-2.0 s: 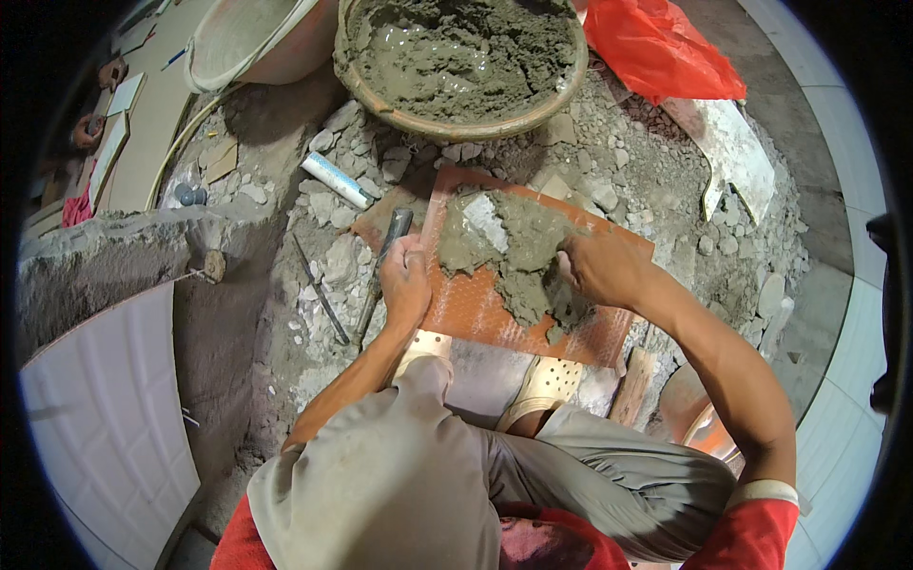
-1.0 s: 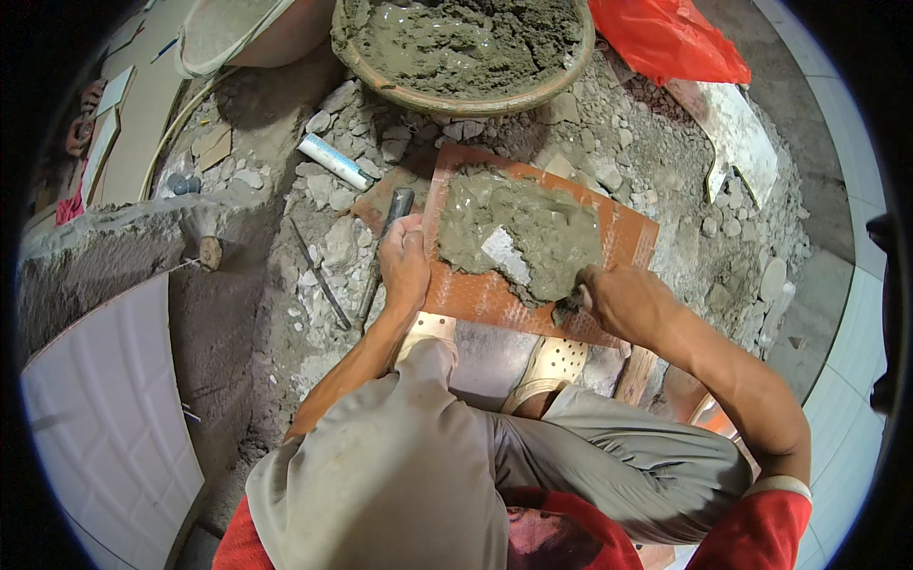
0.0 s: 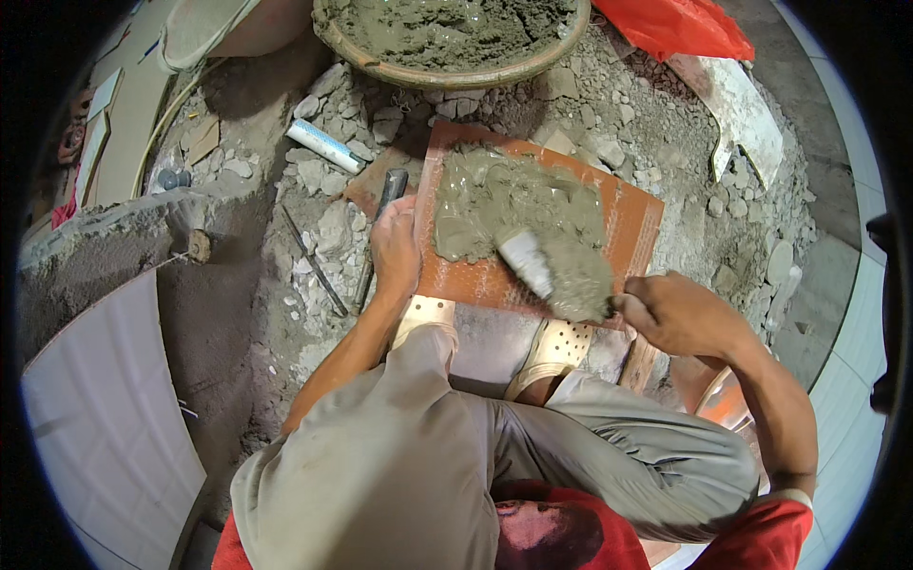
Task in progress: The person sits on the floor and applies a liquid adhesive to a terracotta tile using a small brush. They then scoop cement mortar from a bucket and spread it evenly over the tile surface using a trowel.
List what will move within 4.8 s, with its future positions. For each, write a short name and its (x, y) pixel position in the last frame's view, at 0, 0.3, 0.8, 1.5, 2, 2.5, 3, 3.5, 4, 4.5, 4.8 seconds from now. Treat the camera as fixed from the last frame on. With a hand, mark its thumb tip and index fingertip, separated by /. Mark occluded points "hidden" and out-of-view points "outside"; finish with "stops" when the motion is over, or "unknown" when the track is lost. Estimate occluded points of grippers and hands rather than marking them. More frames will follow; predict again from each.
terracotta-backed rectangular tile: (535, 222) (531, 224) (533, 223) (537, 232) (509, 210) (509, 212) (513, 214) (514, 220) stops
trowel with wooden handle: (576, 285) (573, 287) (551, 286) (609, 284) (619, 260) (621, 253) (626, 263) (610, 253) (621, 272) (630, 262) (623, 239)
left hand: (404, 211)/(420, 203) (404, 211)/(420, 202) (406, 211)/(421, 201) (426, 217)/(427, 212) (395, 204)/(401, 194) (395, 203)/(402, 195) (387, 198)/(395, 196) stops
right hand: (615, 299)/(625, 307) (606, 309)/(612, 340) (578, 306)/(590, 306) (643, 316)/(648, 301) (670, 321)/(679, 299) (671, 317)/(681, 294) (668, 323)/(682, 309) (643, 301)/(663, 292) (653, 316)/(664, 313) (659, 297)/(670, 309) (678, 268)/(678, 295)

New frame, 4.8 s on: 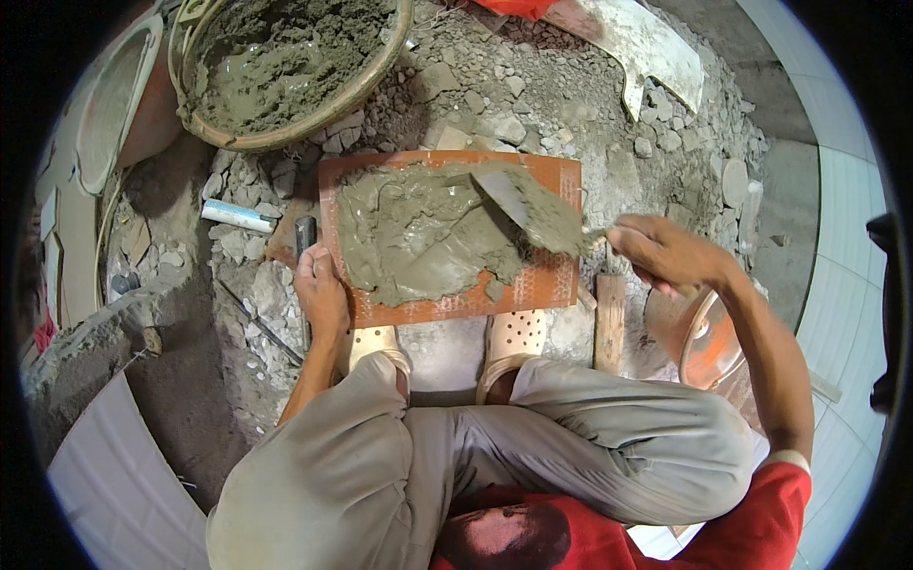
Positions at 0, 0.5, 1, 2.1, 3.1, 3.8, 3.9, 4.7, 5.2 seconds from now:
trowel with wooden handle: (551, 222) (537, 271) (528, 252) (588, 118) (312, 47) (327, 73) (324, 68) (320, 39) (314, 42)
left hand: (322, 250)/(334, 246) (324, 250)/(335, 244) (324, 247)/(335, 242) (338, 252)/(345, 248) (347, 255)/(352, 248) stops
right hand: (614, 235)/(627, 260) (580, 290)/(582, 276) (585, 253)/(614, 269) (686, 183)/(706, 168) (342, 20)/outside (398, 44)/(465, 52) (408, 40)/(471, 49) (405, 15)/(459, 38) (397, 19)/(453, 44)

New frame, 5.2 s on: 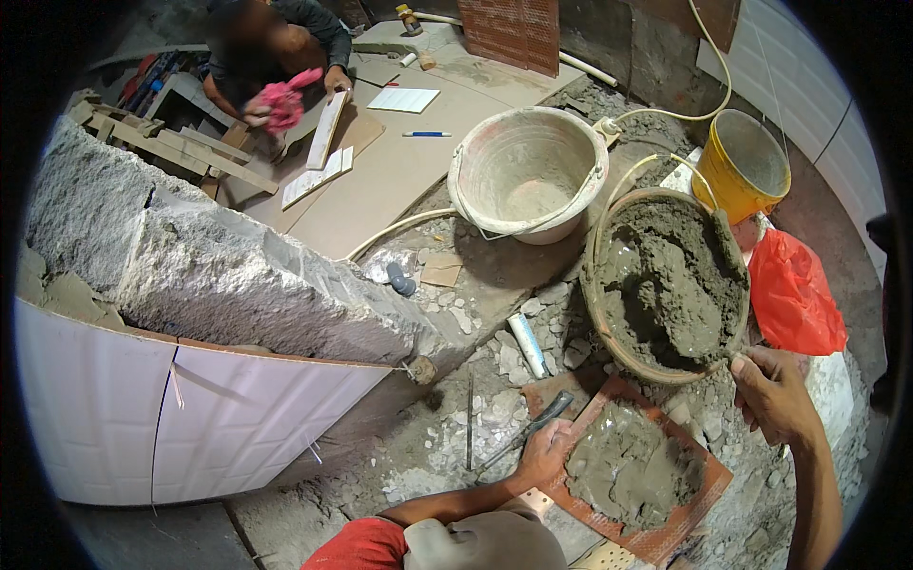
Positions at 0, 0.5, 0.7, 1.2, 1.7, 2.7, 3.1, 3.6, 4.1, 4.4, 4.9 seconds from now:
trowel with wooden handle: (689, 319) (691, 318) (698, 314) (713, 423) (668, 511) (697, 528) (683, 525) (690, 545) (701, 524) (715, 536) (671, 551)
left hand: (563, 432)/(568, 427) (563, 432)/(567, 425) (563, 432)/(568, 425) (563, 426)/(566, 421) (552, 418)/(565, 419) (544, 413)/(556, 414) stops
right hand: (735, 358)/(742, 388) (739, 363)/(744, 394) (746, 364)/(752, 398) (763, 481)/(753, 478) (696, 563)/(695, 551) outside/(698, 567) (675, 569)/outside outside (707, 558)/(704, 569) (728, 568)/outside outside

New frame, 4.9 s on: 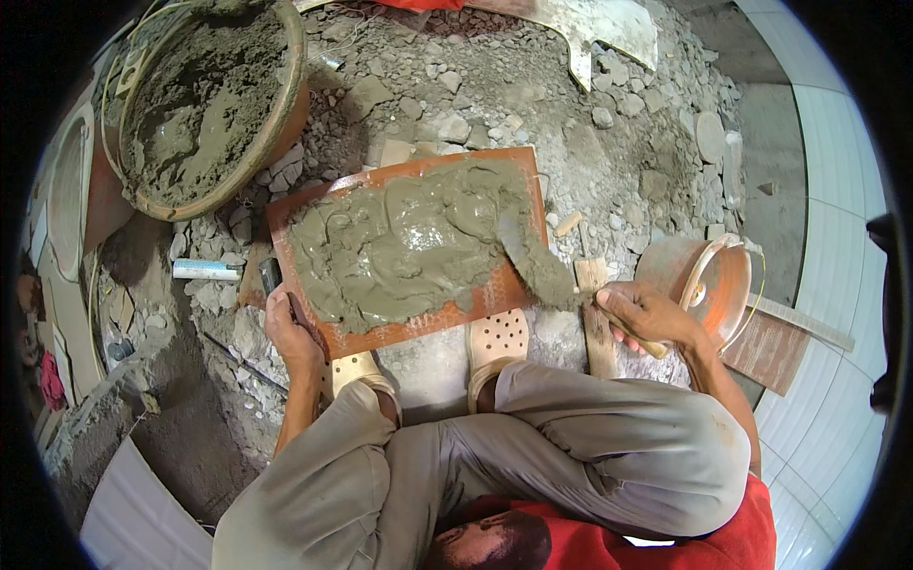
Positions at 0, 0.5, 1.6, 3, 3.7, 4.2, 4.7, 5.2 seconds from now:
trowel with wooden handle: (548, 276) (548, 248) (564, 199) (535, 263) (524, 259) (538, 270) (544, 278) (589, 264)
right hand: (603, 294)/(612, 324) (599, 296)/(611, 276) (619, 198)/(620, 230) (591, 256)/(616, 266) (591, 246)/(627, 255) (605, 270)/(620, 256) (604, 300)/(617, 284) (649, 272)/(666, 291)

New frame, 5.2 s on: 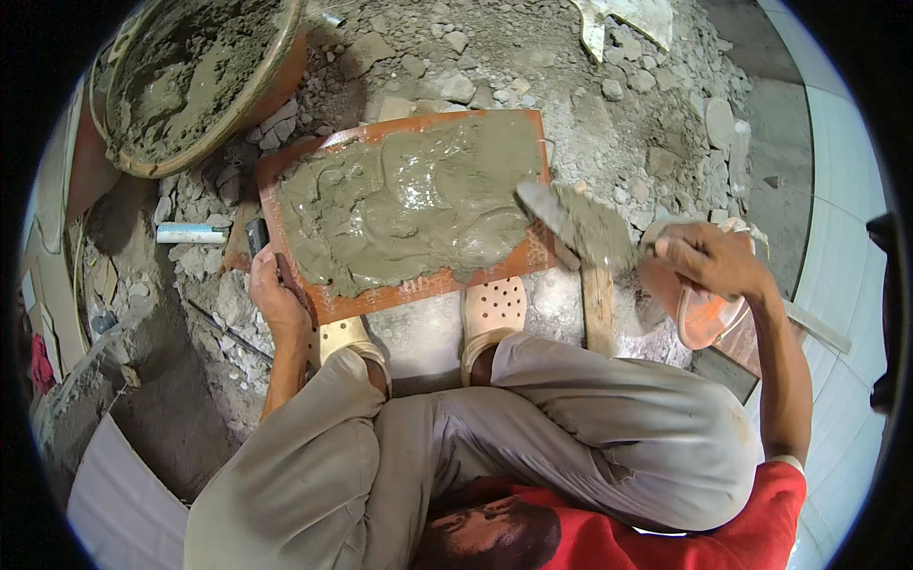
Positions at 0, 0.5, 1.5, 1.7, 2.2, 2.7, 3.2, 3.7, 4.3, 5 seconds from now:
terracotta-backed rectangular tile: (409, 212) (406, 212) (409, 209) (408, 207) (397, 207) (397, 203) (388, 207) (393, 202) (399, 200) (408, 203)
trowel with wooden handle: (595, 234) (565, 251) (563, 249) (508, 241) (433, 237) (403, 255) (402, 218) (390, 263) (378, 248) (461, 222)
left hand: (270, 257)/(280, 243) (268, 259)/(278, 246) (271, 255)/(286, 240) (273, 256)/(288, 240) (275, 256)/(294, 240) (273, 256)/(295, 236) (270, 257)/(295, 232) (264, 256)/(293, 232) (281, 256)/(296, 236) (295, 253)/(312, 234)
right hand: (658, 245)/(673, 268) (621, 261)/(632, 275) (633, 268)/(640, 270) (576, 241)/(588, 277) (479, 250)/(503, 286) (454, 267)/(480, 251) (458, 229)/(508, 231) (440, 273)/(471, 254) (449, 238)/(466, 209) (536, 228)/(559, 198)

